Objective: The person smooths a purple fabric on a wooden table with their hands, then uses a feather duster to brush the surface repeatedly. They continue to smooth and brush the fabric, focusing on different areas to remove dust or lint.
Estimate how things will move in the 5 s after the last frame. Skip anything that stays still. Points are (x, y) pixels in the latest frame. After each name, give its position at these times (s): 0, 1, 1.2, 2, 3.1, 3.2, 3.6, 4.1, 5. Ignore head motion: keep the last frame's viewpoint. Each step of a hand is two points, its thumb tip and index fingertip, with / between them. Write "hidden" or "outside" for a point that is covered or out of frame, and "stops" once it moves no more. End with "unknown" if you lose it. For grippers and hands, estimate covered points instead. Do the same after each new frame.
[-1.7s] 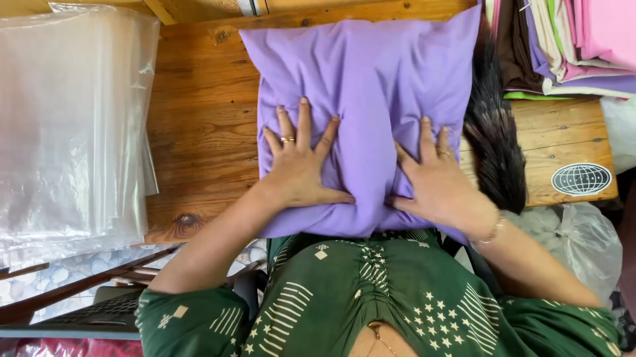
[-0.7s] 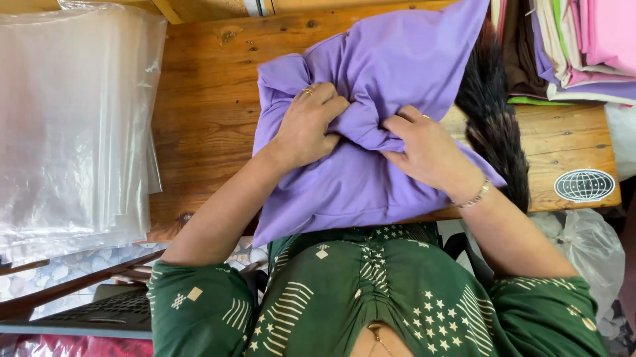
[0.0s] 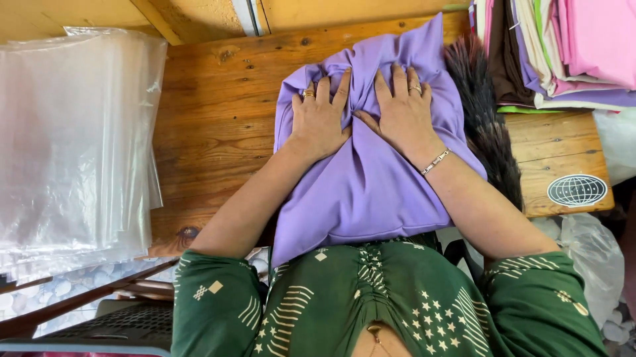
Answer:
purple fabric cushion: (368, 144) (380, 118) (383, 131) (369, 139) (351, 153) (357, 151) (363, 130) (371, 128) (362, 143)
left hand: (353, 124)/(347, 72) (366, 181)/(378, 136) (333, 193)/(341, 170) (337, 117)/(323, 108) (355, 126)/(332, 84) (356, 132)/(343, 93) (317, 97)/(287, 95) (301, 120)/(296, 133) (362, 124)/(343, 85)
right hand: (357, 112)/(381, 71) (388, 195)/(389, 139) (425, 182)/(423, 153) (397, 119)/(408, 58) (386, 154)/(384, 131) (393, 145)/(395, 111) (453, 58)/(466, 19) (447, 118)/(436, 109) (399, 128)/(422, 97)

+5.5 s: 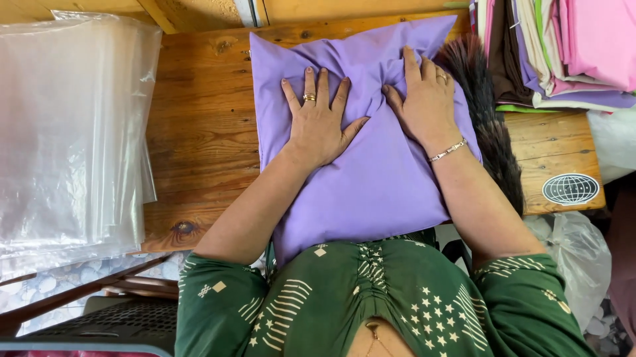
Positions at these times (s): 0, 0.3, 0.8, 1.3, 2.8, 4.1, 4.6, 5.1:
purple fabric cushion: (363, 137) (364, 137) (363, 139) (363, 140) (361, 132) (362, 125) (395, 113) (354, 127)
left hand: (366, 118)/(346, 78) (365, 116)/(343, 78) (364, 119)/(342, 82) (351, 110)/(338, 108) (310, 91)/(308, 67) (383, 137)/(357, 86) (368, 152)/(344, 142) (346, 70)/(335, 38)
right hand: (387, 87)/(409, 47) (399, 83)/(448, 40) (414, 75)/(440, 55) (419, 78)/(436, 68) (427, 126)/(422, 104) (391, 179)/(404, 106) (488, 58)/(456, 19) (367, 128)/(373, 91)

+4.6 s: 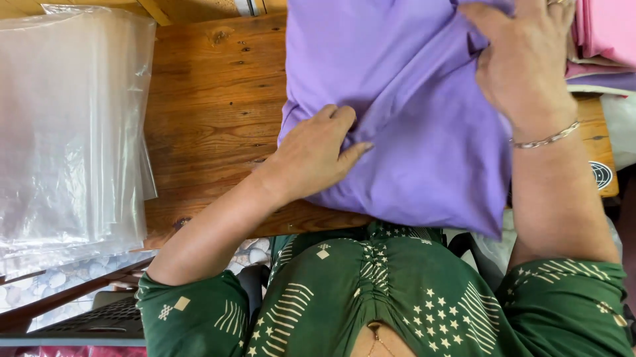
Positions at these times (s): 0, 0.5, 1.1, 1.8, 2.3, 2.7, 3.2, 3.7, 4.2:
purple fabric cushion: (399, 104) (357, 120) (361, 122) (371, 119) (368, 113) (370, 112) (361, 110) (370, 111) (369, 106)
left hand: (372, 146)/(346, 136) (347, 61)/(336, 26) (327, 77)/(322, 53) (356, 123)/(351, 99) (366, 107)/(341, 75) (371, 104)/(351, 78) (352, 111)/(315, 56) (356, 167)/(352, 127) (343, 150)/(325, 113)
right hand: (498, 44)/(464, 3) (371, 120)/(376, 81) (415, 71)/(431, 49) (385, 116)/(391, 82) (388, 74)/(382, 56) (393, 63)/(386, 23) (380, 108)/(401, 53) (379, 160)/(384, 113) (426, 133)/(448, 89)

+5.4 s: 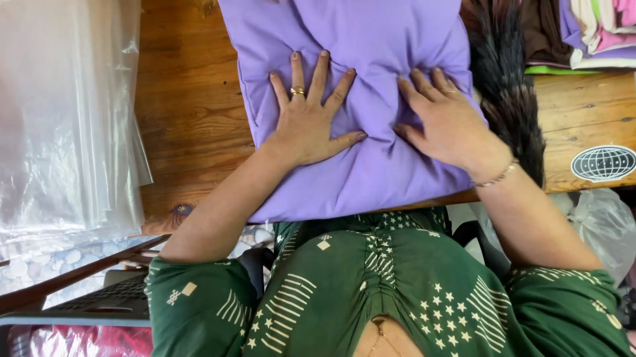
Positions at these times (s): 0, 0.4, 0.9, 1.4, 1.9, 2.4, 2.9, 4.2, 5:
purple fabric cushion: (358, 104) (363, 91) (360, 112) (360, 117) (352, 108) (358, 106) (348, 99) (355, 97) (393, 79)
left hand: (365, 135)/(352, 70) (357, 104)/(337, 91) (380, 98)/(371, 38) (366, 84)/(361, 47) (384, 82)/(351, 21) (386, 84)/(372, 61) (373, 77)/(351, 16) (362, 63)/(340, 24) (390, 114)/(363, 39)
right hand: (397, 127)/(401, 77) (396, 84)/(413, 50) (402, 56)/outside (431, 32)/(428, 15) (407, 85)/(414, 52) (384, 134)/(393, 131) (422, 114)/(430, 114) (391, 30)/outside (514, 76)/outside

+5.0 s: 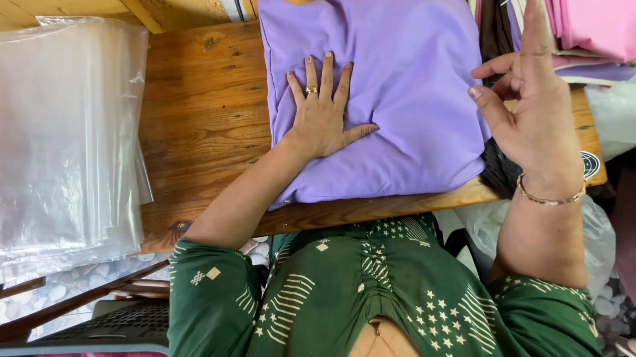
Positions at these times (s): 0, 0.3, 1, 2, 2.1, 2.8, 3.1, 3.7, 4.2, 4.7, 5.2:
purple fabric cushion: (376, 97) (373, 100) (361, 103) (363, 104) (363, 107) (357, 142) (354, 136) (360, 129) (334, 128) (337, 123) (345, 128)
black feather duster: (495, 169) (497, 147) (513, 83) (459, 60) (457, 79) (404, 39) (404, 90) (416, 132) (329, 121) (438, 87) (411, 54)
left hand: (376, 128)/(348, 64) (379, 146)/(363, 92) (374, 149)/(368, 102) (361, 143)/(357, 104) (335, 132)/(330, 87) (353, 151)/(342, 152) (345, 125)/(321, 79) (304, 100)/(299, 97) (326, 99)/(283, 57) (325, 117)/(293, 80) (314, 101)/(289, 94)
right hand: (477, 88)/(541, 4) (493, 115)/(516, 116) (531, 137)/(548, 112) (474, 89)/(478, 69) (455, 116)/(470, 103) (419, 67)/(424, 31) (441, 119)/(428, 93) (449, 157)/(451, 124) (352, 142)/(346, 119) (433, 126)/(467, 95) (425, 86)/(442, 60)

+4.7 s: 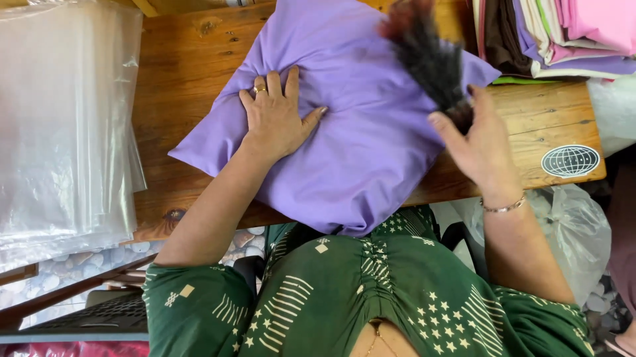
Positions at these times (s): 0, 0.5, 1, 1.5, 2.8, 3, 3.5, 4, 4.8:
purple fabric cushion: (336, 114) (343, 119) (344, 110) (340, 113) (340, 114) (330, 118) (361, 120) (358, 114) (356, 117)
black feather duster: (439, 77) (412, 42) (436, 40) (418, 33) (452, 104) (401, 114) (370, 45) (464, 49) (441, 98)
left hand: (323, 108)/(291, 69) (312, 90)/(286, 83) (354, 124)/(327, 78) (355, 124)/(333, 80) (320, 62)/(284, 52) (304, 69)/(277, 36) (301, 93)/(267, 65) (340, 119)/(309, 76) (340, 117)/(308, 76)
right hand: (433, 117)/(468, 86) (425, 76)/(443, 50) (457, 74)/(459, 66) (450, 66)/(440, 51) (450, 138)/(494, 104) (426, 150)/(436, 125) (397, 74)/(398, 55) (486, 88)/(484, 60) (478, 146)/(475, 112)

